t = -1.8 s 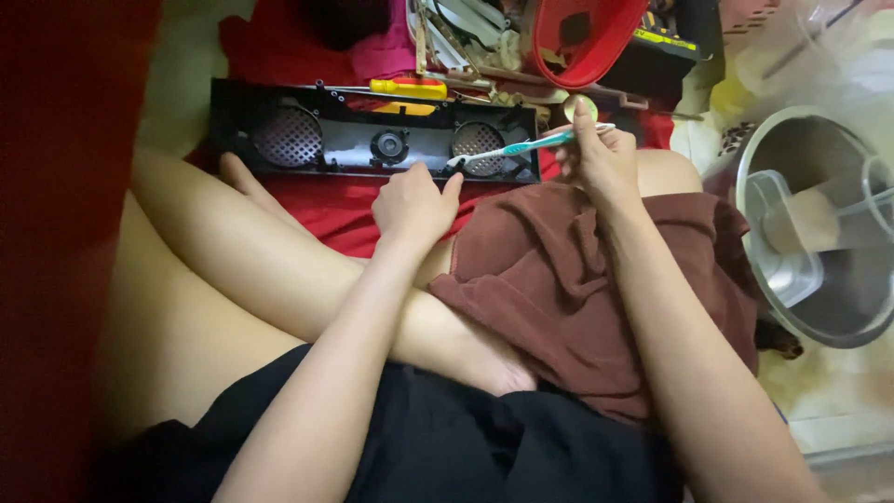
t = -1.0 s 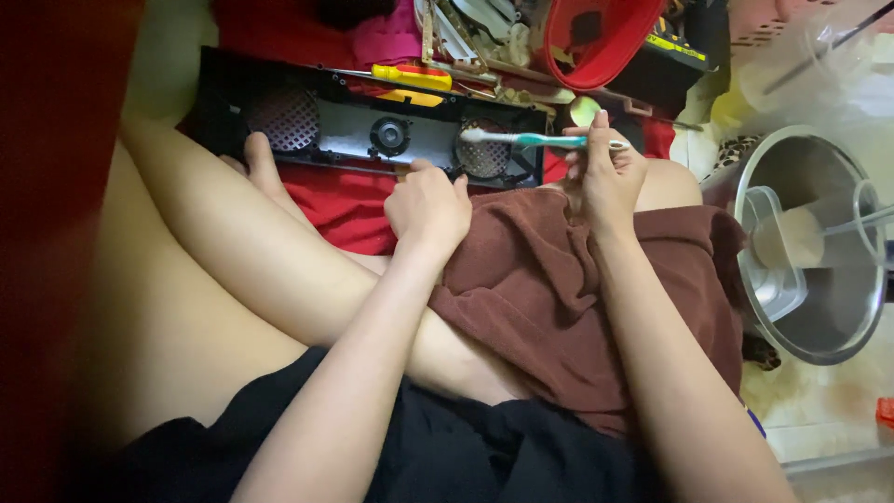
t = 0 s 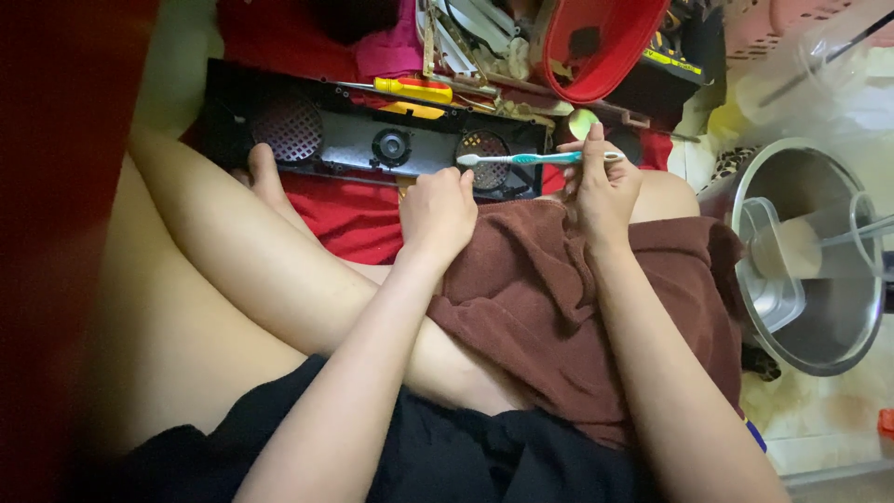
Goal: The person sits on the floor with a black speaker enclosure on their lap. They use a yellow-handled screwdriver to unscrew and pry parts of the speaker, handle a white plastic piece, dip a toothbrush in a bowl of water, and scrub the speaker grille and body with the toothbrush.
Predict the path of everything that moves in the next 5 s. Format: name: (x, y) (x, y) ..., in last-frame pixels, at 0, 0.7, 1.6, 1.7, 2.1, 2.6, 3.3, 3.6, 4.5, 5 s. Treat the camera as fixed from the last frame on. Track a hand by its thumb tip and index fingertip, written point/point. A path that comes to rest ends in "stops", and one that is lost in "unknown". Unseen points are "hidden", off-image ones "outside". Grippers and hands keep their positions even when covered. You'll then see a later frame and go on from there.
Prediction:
teal and white toothbrush: (539, 159) (541, 164) (540, 163) (542, 157) (539, 165) (545, 158) (551, 158) (557, 159) (557, 173) (545, 173)
left hand: (467, 175)/(460, 196) (467, 175)/(458, 194) (467, 176)/(460, 194) (467, 176)/(458, 194) (467, 178)/(456, 197) (480, 180)/(461, 203) (476, 174)/(461, 193) (474, 179)/(462, 198) (457, 200)/(449, 200) (520, 157)/(481, 126)
right hand: (597, 124)/(568, 145) (594, 129)/(571, 150) (591, 132)/(572, 150) (597, 129)/(577, 144) (588, 135)/(570, 154) (599, 126)/(577, 144) (594, 127)/(574, 143) (599, 129)/(580, 145) (585, 151)/(569, 163) (575, 153)/(560, 164)

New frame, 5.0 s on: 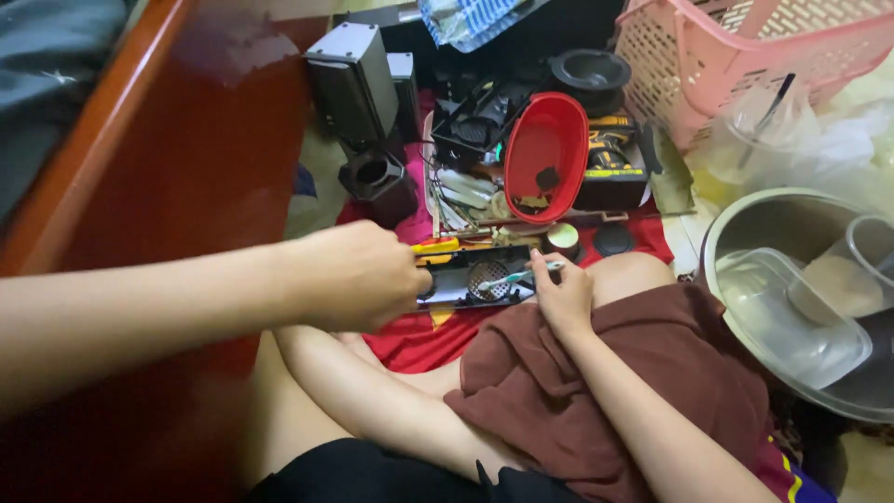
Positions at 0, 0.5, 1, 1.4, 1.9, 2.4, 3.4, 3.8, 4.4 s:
left hand: (405, 301)/(385, 292) (416, 252)/(388, 247) (400, 242)/(375, 244) (411, 259)/(389, 260) (417, 297)/(397, 285) (423, 257)/(406, 252) (441, 252)/(427, 247) (448, 298)/(441, 292) (395, 272)/(398, 268)

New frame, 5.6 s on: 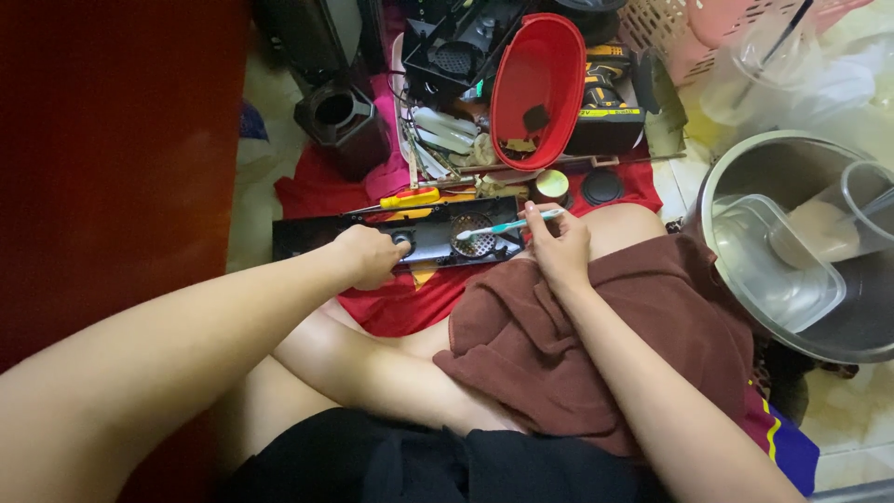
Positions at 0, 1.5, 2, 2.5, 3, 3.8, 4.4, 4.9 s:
left hand: (390, 275)/(400, 246) (361, 157)/(343, 158) (363, 160)/(345, 163) (362, 167)/(344, 167) (351, 167)/(333, 168) (353, 150)/(336, 149) (351, 168)/(334, 163) (363, 158)/(346, 152)

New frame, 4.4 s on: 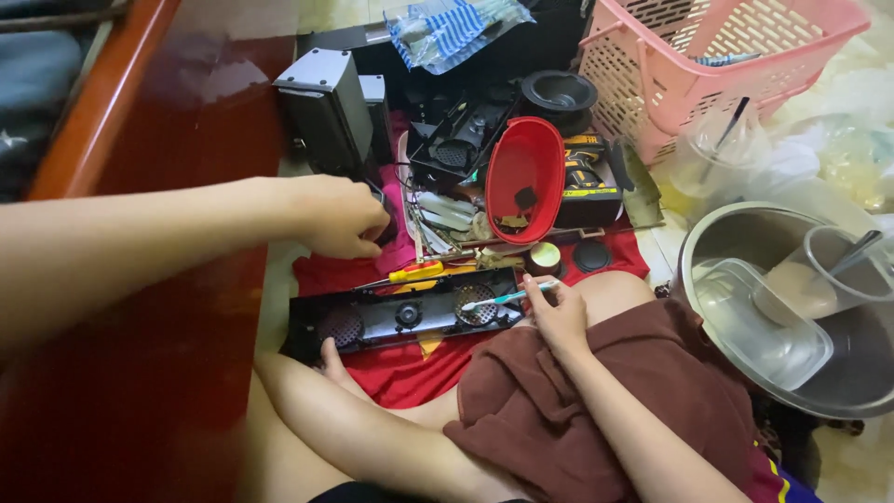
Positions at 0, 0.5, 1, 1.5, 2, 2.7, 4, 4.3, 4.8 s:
left hand: (375, 250)/(360, 245) (389, 244)/(373, 237) (385, 249)/(370, 245) (383, 250)/(366, 245) (379, 244)/(359, 238) (396, 249)/(385, 243) (374, 257)/(355, 251) (409, 258)/(394, 251) (382, 265)/(365, 256)

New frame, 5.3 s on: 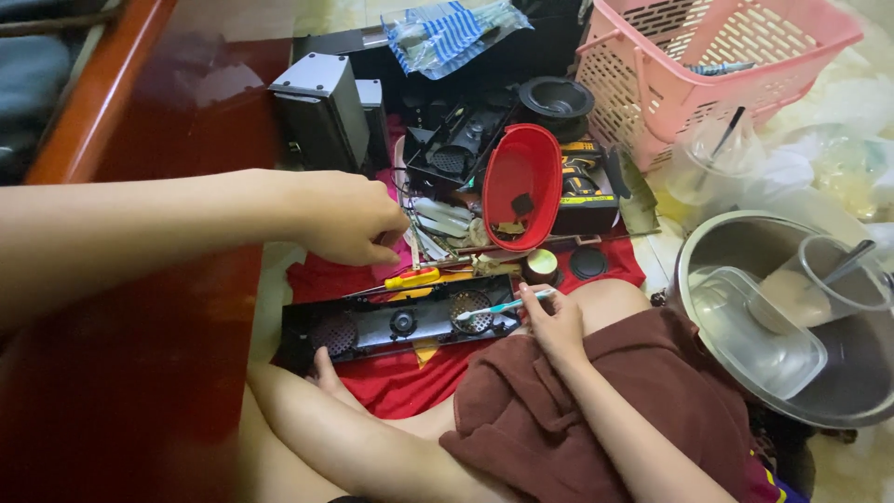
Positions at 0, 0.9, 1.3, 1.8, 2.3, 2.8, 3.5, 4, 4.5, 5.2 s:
teal and white toothbrush: (504, 306) (504, 295) (503, 302) (512, 291) (497, 282) (487, 271) (479, 282) (484, 276) (486, 275) (479, 282)
left hand: (394, 255)/(380, 248) (441, 319)/(436, 299) (423, 338)/(407, 317) (420, 358)/(398, 360) (443, 384)/(430, 383) (377, 360)/(323, 343) (393, 361)/(381, 357) (383, 363)/(376, 360) (379, 363)/(374, 360) (384, 332)/(374, 337)
right hand: (522, 289)/(518, 296) (520, 285)/(517, 287) (521, 286)/(519, 288) (534, 272)/(529, 279) (517, 268)/(512, 270) (504, 263)/(505, 258) (487, 263)/(497, 266) (504, 245)/(503, 258) (502, 244)/(503, 261) (496, 252)/(498, 264)

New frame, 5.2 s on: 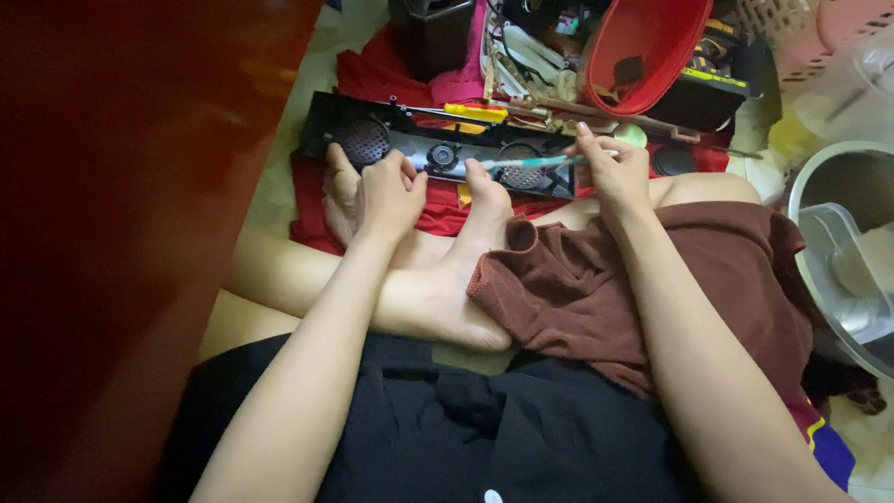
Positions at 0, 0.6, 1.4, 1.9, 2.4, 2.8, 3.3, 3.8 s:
teal and white toothbrush: (545, 161) (574, 152) stops
left hand: (424, 179)/(411, 182) (414, 155)/(371, 140) (398, 145)/(394, 153) (395, 155)/(391, 160) (397, 160)/(392, 161) (406, 167)/(399, 167) stops
right hand: (579, 129)/(574, 147) (628, 118)/(612, 135) (619, 118)/(604, 136) (633, 119)/(610, 135) stops

